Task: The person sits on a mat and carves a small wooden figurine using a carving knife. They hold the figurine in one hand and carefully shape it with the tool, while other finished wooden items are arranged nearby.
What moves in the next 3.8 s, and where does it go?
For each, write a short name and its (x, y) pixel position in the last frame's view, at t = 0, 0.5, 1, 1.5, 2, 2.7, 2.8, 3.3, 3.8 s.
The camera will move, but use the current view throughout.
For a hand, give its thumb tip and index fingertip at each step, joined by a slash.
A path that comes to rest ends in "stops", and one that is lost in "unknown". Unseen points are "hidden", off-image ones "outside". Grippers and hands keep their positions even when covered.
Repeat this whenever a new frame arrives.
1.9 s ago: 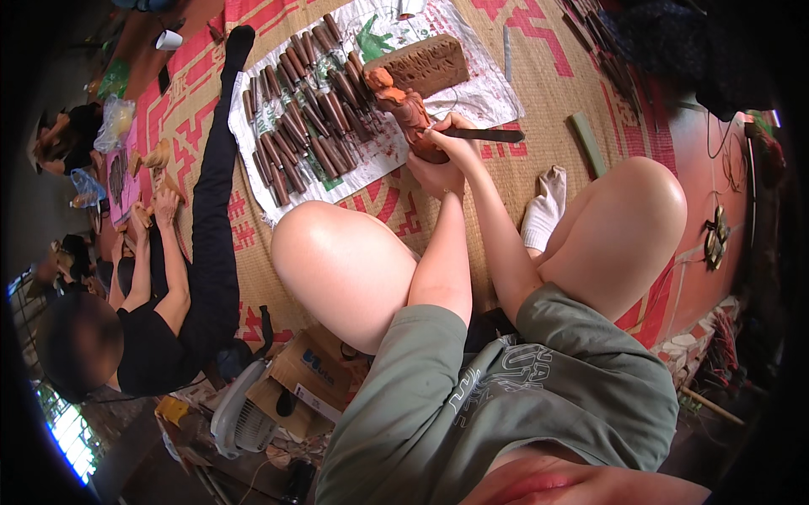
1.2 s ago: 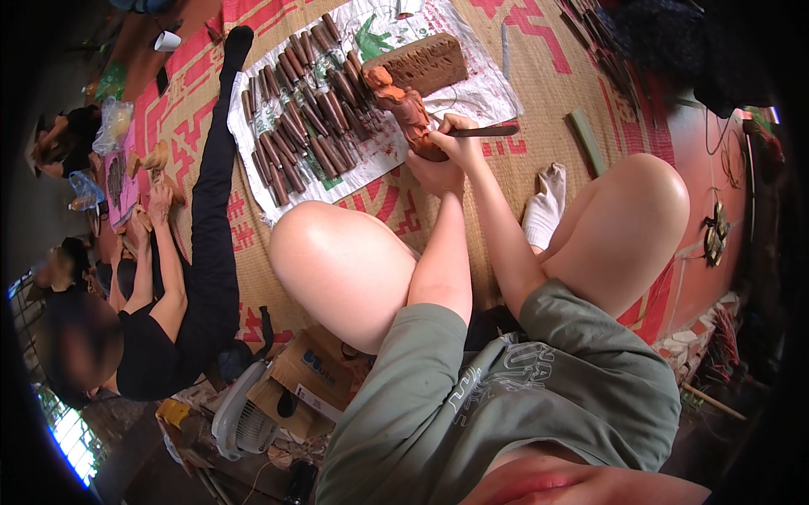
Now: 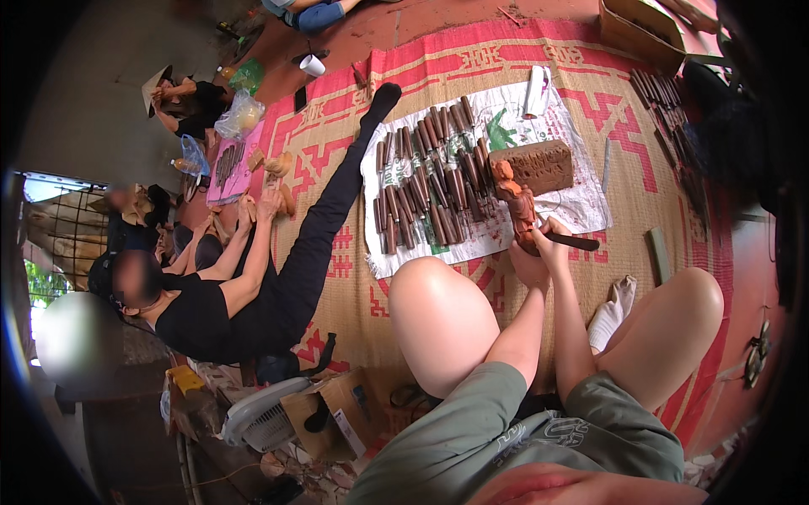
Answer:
reddish wooden figurine: (518, 205) (517, 204) (518, 205) (521, 203) (519, 199) (531, 199) stops
dark flat carving knife: (568, 240) (558, 234) (561, 239) (578, 239) (597, 238) (598, 235) (599, 235) (593, 236) (585, 237)
left hand: (544, 239)/(516, 239) (539, 240)/(514, 240) (539, 238)/(517, 240) (552, 239)/(520, 237) (549, 235)/(511, 230) (552, 242)/(517, 224) (554, 245)/(523, 223) (541, 242)/(518, 224) (549, 246)/(515, 219)
right hand: (536, 229)/(546, 236) (536, 228)/(545, 235) (533, 229)/(542, 236) (550, 227)/(557, 234) (567, 220)/(574, 228) (564, 217)/(571, 224) (563, 216)/(571, 223) (560, 217)/(566, 224) (551, 221)/(557, 226)

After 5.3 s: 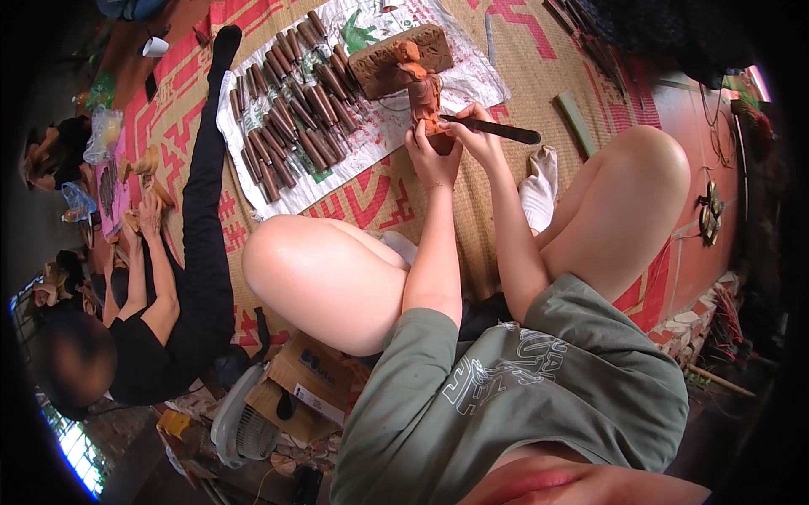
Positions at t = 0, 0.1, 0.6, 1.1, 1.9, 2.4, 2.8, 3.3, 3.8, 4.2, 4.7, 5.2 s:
dark flat carving knife: (493, 128) (493, 128) (496, 131) (493, 133) (481, 132) (489, 134) (483, 138) (490, 132) (481, 141) (484, 137) (488, 132) (492, 129)
left hand: (461, 137)/(419, 123) (461, 137)/(420, 123) (463, 136)/(418, 128) (453, 131)/(414, 128) (451, 135)/(412, 134) (450, 139)/(410, 135) (447, 137)/(410, 133) (447, 131)/(413, 130) (439, 130)/(414, 131) stops
right hand: (452, 122)/(460, 117) (451, 123)/(459, 118) (454, 121)/(462, 119) (450, 120)/(458, 121) (433, 116)/(444, 123) (443, 124)/(454, 129) (436, 123)/(447, 131) (442, 121)/(451, 128) (438, 124)/(449, 133) (440, 122)/(452, 132) (444, 121)/(456, 131) (447, 115)/(457, 124)

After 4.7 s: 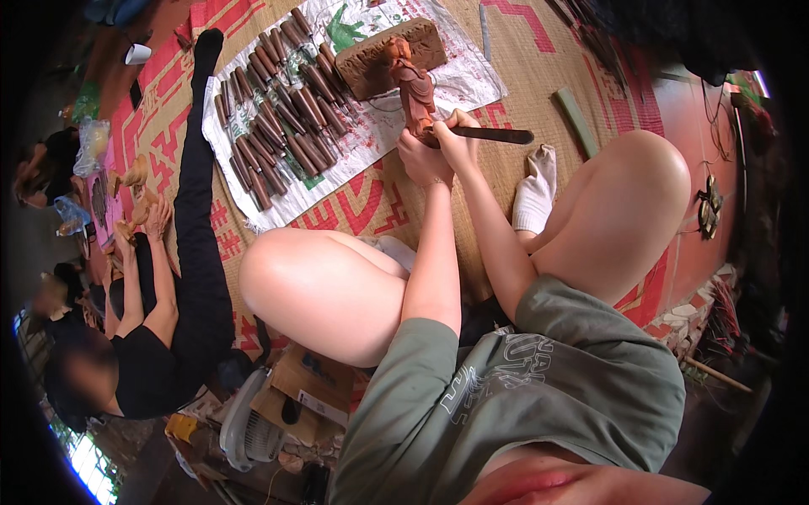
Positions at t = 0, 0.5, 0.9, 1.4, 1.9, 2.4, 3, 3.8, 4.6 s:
reddish wooden figurine: (416, 88) (418, 89) (419, 86) (418, 87) (419, 87) (420, 87) (432, 76) (403, 99) (415, 84)
dark flat carving knife: (484, 133) (488, 130) (486, 134) (485, 141) (477, 153) (480, 154) (513, 127) (515, 87) (489, 125)
left hand: (435, 130)/(409, 130) (433, 130)/(410, 128) (434, 131)/(411, 129) (432, 128)/(412, 128) (431, 127)/(412, 128) (432, 128)/(414, 128) (447, 115)/(424, 114) (456, 123)/(441, 113) (454, 126)/(402, 120)
right hand: (438, 121)/(450, 131) (441, 116)/(451, 125) (439, 118)/(449, 129) (436, 122)/(449, 128) (434, 125)/(445, 128) (436, 124)/(445, 129) (455, 105)/(461, 116) (449, 75)/(459, 84) (441, 118)/(450, 114)

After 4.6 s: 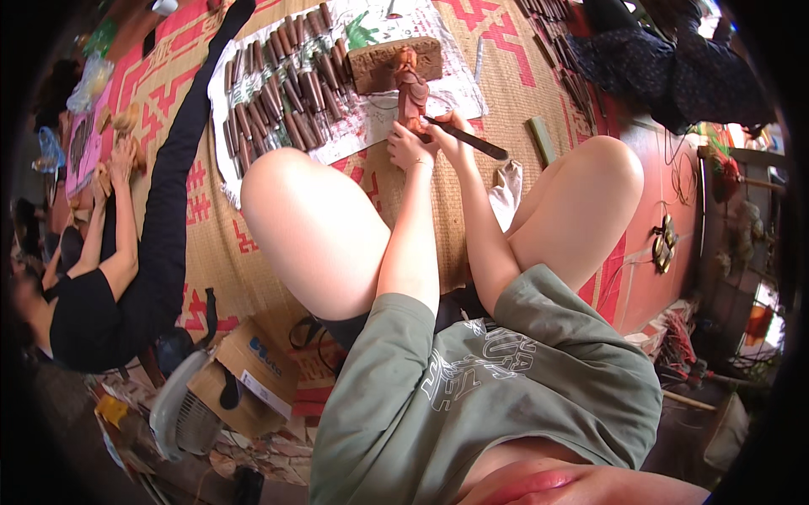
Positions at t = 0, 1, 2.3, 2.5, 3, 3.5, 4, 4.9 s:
dark flat carving knife: (469, 138) (444, 149) (450, 146) (454, 144) (447, 146) (455, 144) stops
left hand: (437, 136)/(391, 122) (422, 131)/(394, 127) stops
right hand: (428, 124)/(437, 122) (416, 133)/(423, 132) stops

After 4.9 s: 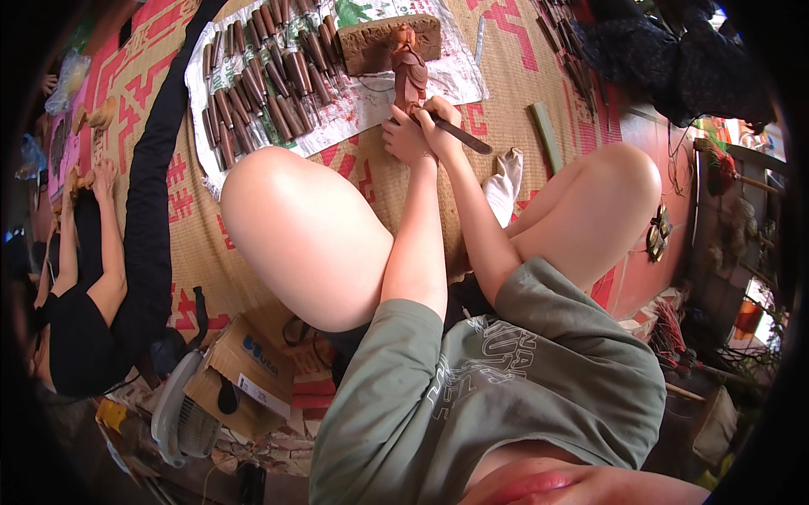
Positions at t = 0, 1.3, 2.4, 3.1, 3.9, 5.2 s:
dark flat carving knife: (456, 131) (457, 133) (465, 117) (464, 108) (476, 100) (474, 117)
left hand: (415, 112)/(390, 110) (414, 114)/(389, 110) (416, 116)/(389, 109) (421, 113)/(390, 107) (438, 119)/(393, 106) (434, 120)/(387, 108)
right hand: (417, 110)/(426, 115) (419, 114)/(425, 118) (424, 106)/(429, 115) (423, 103)/(426, 112) (429, 97)/(438, 105) (431, 108)/(435, 116)

